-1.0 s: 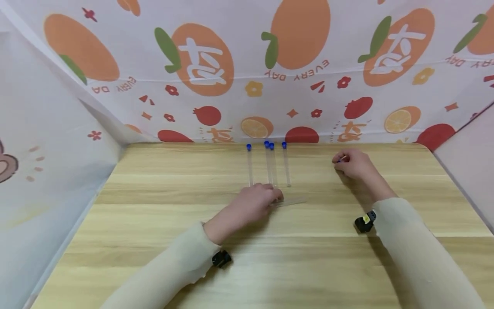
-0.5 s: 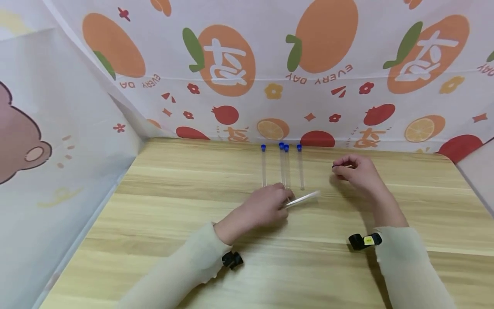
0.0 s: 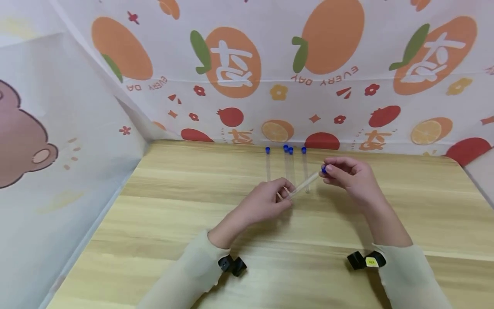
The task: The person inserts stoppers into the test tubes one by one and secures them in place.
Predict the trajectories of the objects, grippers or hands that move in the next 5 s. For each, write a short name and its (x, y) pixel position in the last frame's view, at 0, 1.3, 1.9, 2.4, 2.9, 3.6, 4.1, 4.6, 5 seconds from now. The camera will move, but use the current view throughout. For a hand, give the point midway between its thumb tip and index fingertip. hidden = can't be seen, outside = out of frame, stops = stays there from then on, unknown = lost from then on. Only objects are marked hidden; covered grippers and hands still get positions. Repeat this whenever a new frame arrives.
clear test tube: (294, 192) (291, 198) (291, 200) (288, 200) (287, 203) (286, 201) (285, 206) (288, 209) (294, 207)
blue stopper: (324, 170) (315, 175) (314, 176) (311, 177) (310, 179) (309, 179) (308, 181) (306, 179) (311, 176)
left hand: (280, 198) (284, 201) (285, 201) (284, 202) (284, 204) (283, 200) (286, 202) (287, 201) (291, 202)
right hand: (312, 165) (304, 174) (302, 172) (301, 174) (299, 177) (299, 175) (297, 178) (293, 175) (300, 170)

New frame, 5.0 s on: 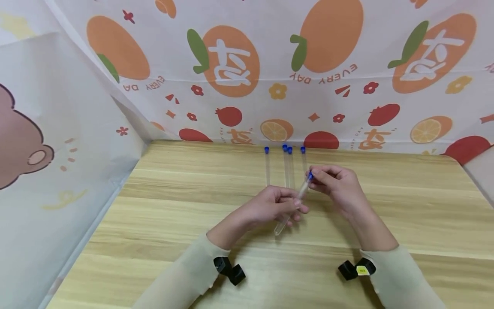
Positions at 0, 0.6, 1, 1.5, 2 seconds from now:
clear test tube: (293, 207) (290, 209) (296, 209) (292, 209) (307, 196)
blue stopper: (310, 175) (307, 178) (312, 175) (307, 178) (316, 163)
left hand: (291, 202) (290, 205) (294, 205) (291, 203) (297, 193)

